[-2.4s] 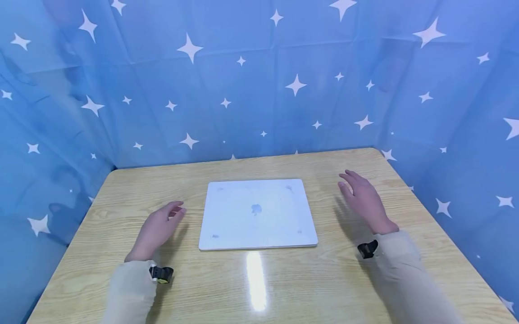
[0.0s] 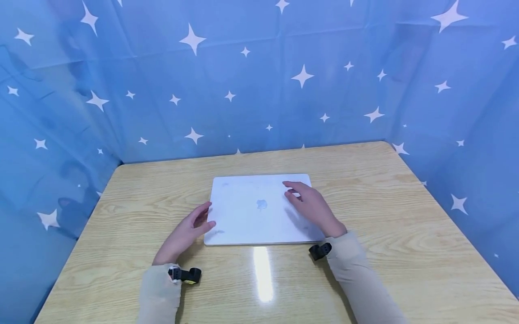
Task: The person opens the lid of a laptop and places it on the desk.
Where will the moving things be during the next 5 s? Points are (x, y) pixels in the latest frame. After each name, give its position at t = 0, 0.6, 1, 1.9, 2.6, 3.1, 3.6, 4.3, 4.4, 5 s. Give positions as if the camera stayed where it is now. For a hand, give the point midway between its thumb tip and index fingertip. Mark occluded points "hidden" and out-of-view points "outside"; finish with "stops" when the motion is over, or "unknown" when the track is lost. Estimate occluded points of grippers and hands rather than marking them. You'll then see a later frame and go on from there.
left hand: (219, 214) (226, 222) (227, 223) unknown
right hand: (291, 188) (277, 201) (271, 211) (264, 229) (264, 230) (265, 227) (267, 227) (271, 228) stops

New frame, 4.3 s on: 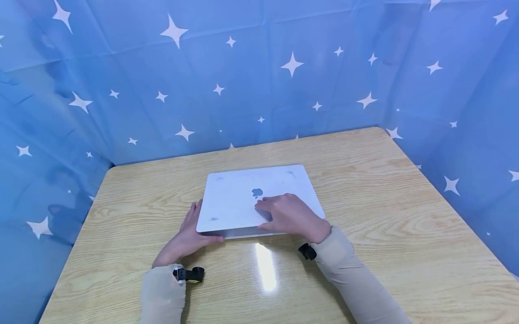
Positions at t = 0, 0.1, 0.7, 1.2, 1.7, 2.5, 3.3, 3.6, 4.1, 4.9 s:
right hand: (266, 222) (266, 223) (268, 223) (267, 219) (268, 220) (264, 214) (261, 211) (262, 209) (264, 208) (259, 191)

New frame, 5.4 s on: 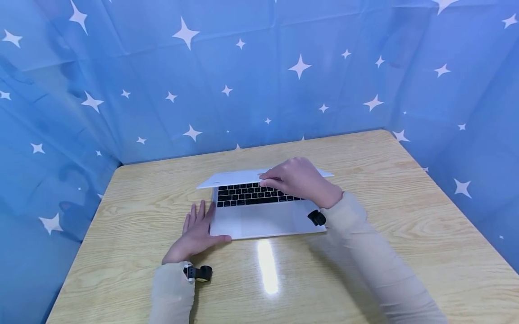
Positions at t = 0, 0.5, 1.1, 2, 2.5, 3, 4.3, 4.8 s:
silver laptop: (264, 193) (264, 190) (263, 185) (263, 180) (263, 178) stops
right hand: (267, 183) (266, 169) (264, 157) (265, 143) (263, 137) (266, 129) (263, 124) (261, 122)

